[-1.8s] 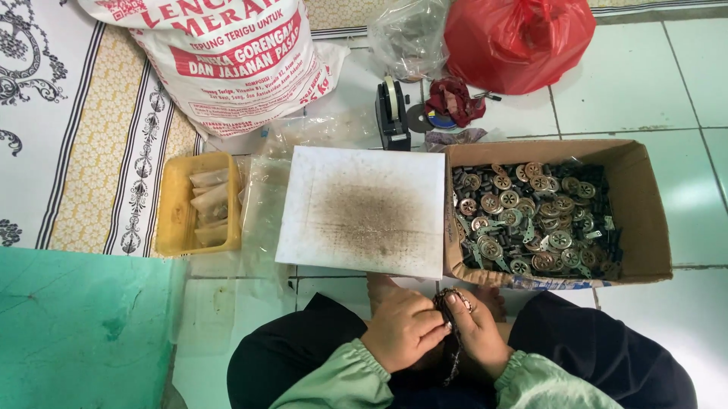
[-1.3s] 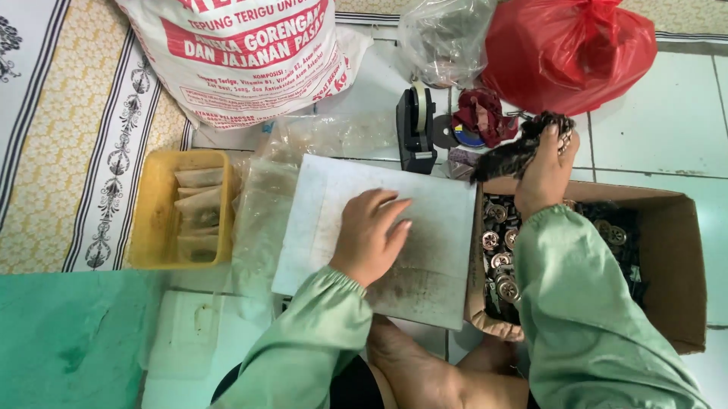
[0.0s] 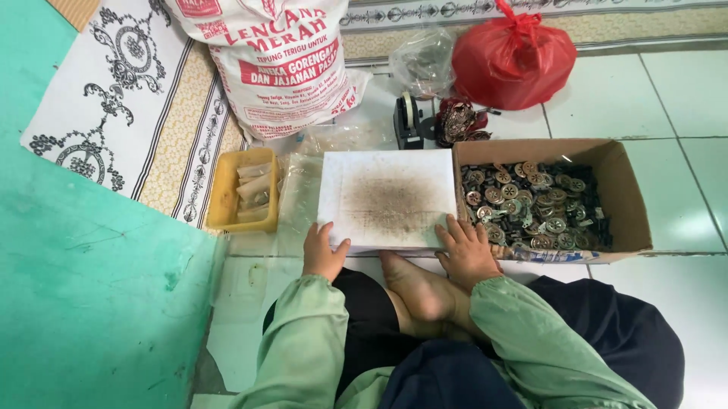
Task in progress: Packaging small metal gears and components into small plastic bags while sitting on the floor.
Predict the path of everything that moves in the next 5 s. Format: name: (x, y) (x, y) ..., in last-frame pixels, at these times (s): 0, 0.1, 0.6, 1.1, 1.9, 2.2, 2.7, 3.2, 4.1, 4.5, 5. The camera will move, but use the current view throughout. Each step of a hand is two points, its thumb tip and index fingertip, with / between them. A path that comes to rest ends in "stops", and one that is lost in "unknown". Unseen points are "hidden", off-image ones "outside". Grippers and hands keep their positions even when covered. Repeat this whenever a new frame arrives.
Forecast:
left hand: (350, 241)/(331, 224) (371, 251)/(362, 233) (446, 300)/(424, 301) (451, 347)/(432, 335) (457, 314)/(451, 301) (507, 265)/(508, 244) (500, 265)/(500, 247) (502, 245)/(501, 233) (493, 237)/(493, 231) stops
right hand: (438, 256)/(438, 227) (441, 262)/(441, 244) (445, 292)/(452, 292) (448, 349)/(462, 340) (534, 253)/(532, 246) (546, 231)/(541, 226) (517, 226)/(520, 219) (515, 229)/(515, 222) (520, 210)/(518, 210) (514, 217)/(511, 212) (515, 220)/(510, 217)

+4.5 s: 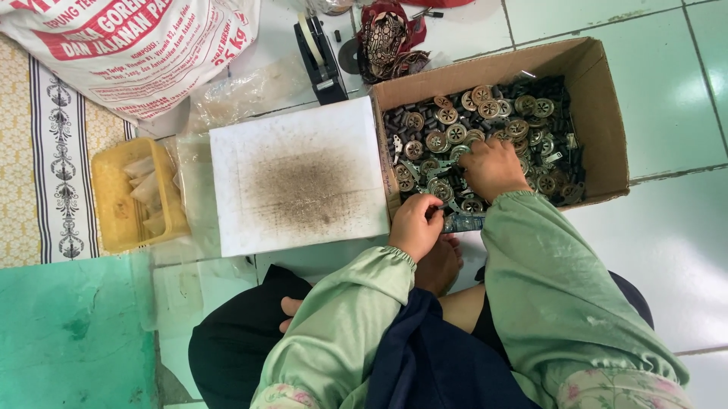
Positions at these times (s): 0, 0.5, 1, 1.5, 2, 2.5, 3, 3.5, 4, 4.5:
small black cylindrical piece: (431, 211) (433, 213) (436, 217) (304, 202) (303, 192) (311, 192) stops
small black cylindrical piece: hidden hidden hidden (348, 189) (322, 186) (330, 187) stops
left hand: (440, 213)/(439, 205) (441, 214)/(440, 206) (439, 220)/(442, 211) (308, 207)/(303, 198) (302, 196)/(299, 189) (313, 196)/(309, 189) (428, 196)/(429, 185) (452, 184)/(463, 170) (446, 195)/(458, 173) (305, 225)/(309, 203)
right hand: (470, 171)/(466, 164) (471, 172)/(466, 168) (457, 171)/(453, 167) (350, 193)/(343, 188) (323, 190)/(319, 185) (351, 209)/(347, 202) (501, 158)/(499, 153) (487, 153)/(484, 148) (464, 172)/(463, 168) (345, 203)/(348, 195)

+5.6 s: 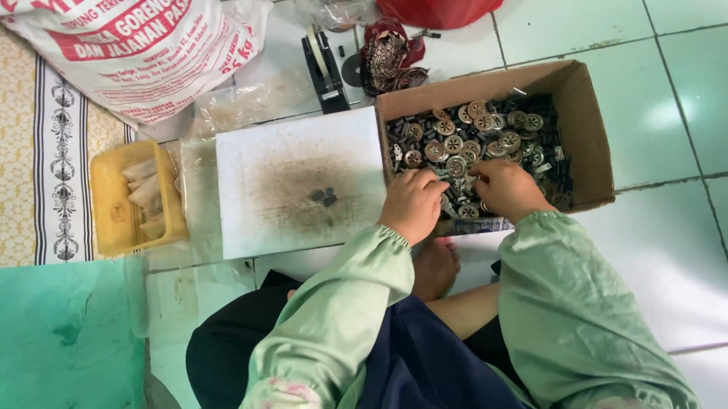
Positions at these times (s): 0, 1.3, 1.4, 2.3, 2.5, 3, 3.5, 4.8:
left hand: (439, 197)/(445, 188) (444, 198)/(439, 190) (442, 197)/(438, 190) (439, 205)/(437, 204) (438, 205)/(437, 203) (436, 206)/(436, 202) (435, 206)/(436, 203) (334, 227)/(337, 205)
right hand: (478, 181)/(471, 173) (451, 189)/(450, 185) (451, 189)/(452, 185) (474, 179)/(464, 183) (474, 180)/(467, 186) (472, 177)/(463, 184) (457, 182)/(461, 178) (350, 207)/(348, 199)

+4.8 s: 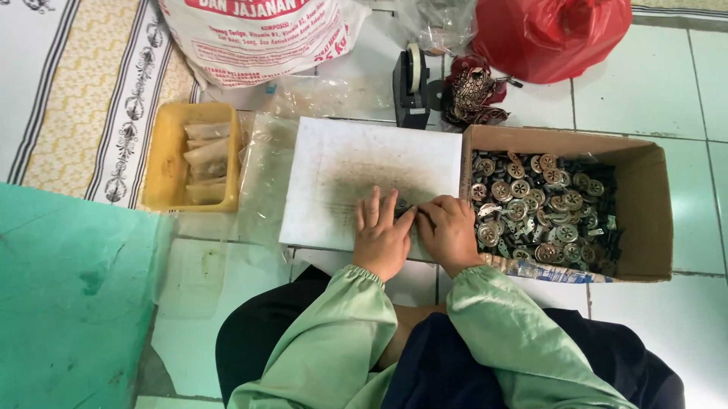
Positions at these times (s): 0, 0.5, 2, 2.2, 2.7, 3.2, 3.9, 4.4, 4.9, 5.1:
small black cylindrical piece: hidden hidden hidden hidden (489, 212) (403, 192) (405, 199) stops
left hand: (405, 232)/(412, 211) (471, 263)/(478, 248) (500, 263)/(487, 248) (498, 263)/(487, 248) (485, 241)/(491, 228) (385, 217)/(385, 199) (414, 250)/(415, 231) (508, 258)/(504, 253) (509, 246)/(509, 246) (510, 239)/(517, 234)
right hand: (420, 216)/(421, 208) (498, 206)/(495, 194) (508, 205)/(504, 197) (504, 210)/(504, 201) (490, 220)/(495, 208) (404, 199)/(408, 190) (505, 235)/(504, 224) (516, 219)/(514, 210) (509, 213)/(510, 207) (524, 217)/(518, 212)

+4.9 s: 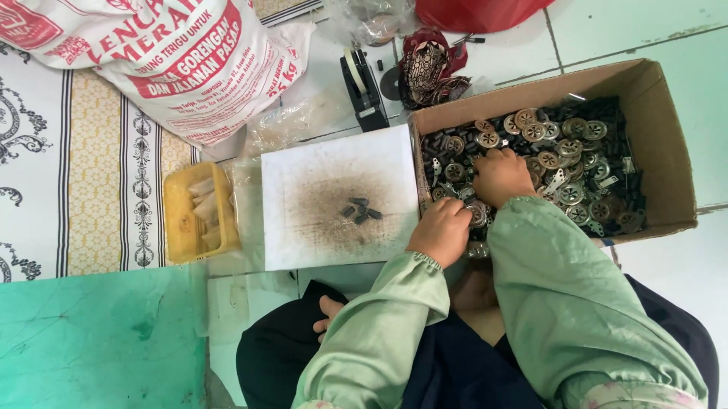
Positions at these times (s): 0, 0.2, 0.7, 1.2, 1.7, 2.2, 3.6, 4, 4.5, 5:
small black cylindrical piece: hidden hidden (461, 203) (420, 209) (369, 190) (366, 199) (373, 196) stops
left hand: (465, 219)/(467, 218) (459, 213)/(467, 205) (457, 217)/(456, 203) (393, 235)/(393, 219) (340, 216)/(336, 199) (376, 233)/(372, 214) (472, 190)/(469, 179) (455, 223)/(459, 216) (456, 226)/(460, 220) (380, 233)/(380, 229)
right hand: (478, 177)/(481, 171) (488, 180)/(483, 176) (475, 204)/(466, 203) (424, 216)/(421, 208) (367, 194)/(359, 189) (380, 200)/(369, 194) (478, 184)/(474, 180) (465, 162)/(461, 157) (472, 165)/(471, 161) (409, 199)/(403, 192)

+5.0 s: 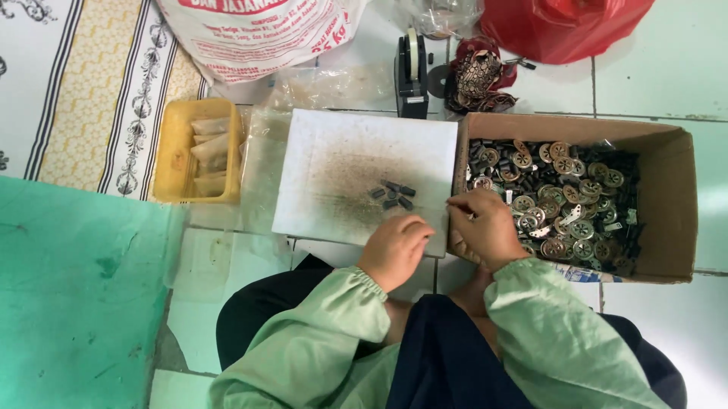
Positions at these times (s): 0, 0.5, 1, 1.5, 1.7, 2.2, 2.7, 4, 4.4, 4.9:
small black cylindrical piece: hidden (372, 207) (367, 209) (388, 206) stops
small black cylindrical piece: (449, 202) (381, 211) (381, 211) (393, 211) stops
small black cylindrical piece: hidden hidden hidden hidden hidden hidden (516, 217) (414, 220) stops
left hand: (429, 235)/(430, 231) (372, 209)/(371, 203) (367, 212)/(369, 204) (407, 234)/(408, 230) (471, 254)/(469, 252) (516, 248)/(509, 243) (514, 235)/(517, 220) (401, 234)/(400, 225) (412, 235)/(413, 224) (534, 264)/(527, 255)
right hand: (454, 209)/(449, 199) (382, 216)/(381, 211) (387, 218)/(385, 207) (420, 234)/(412, 229) (508, 244)/(498, 233) (534, 223)/(530, 213) (527, 219)/(527, 213) (415, 224)/(418, 214) (433, 227)/(433, 214) (563, 240)/(559, 228)

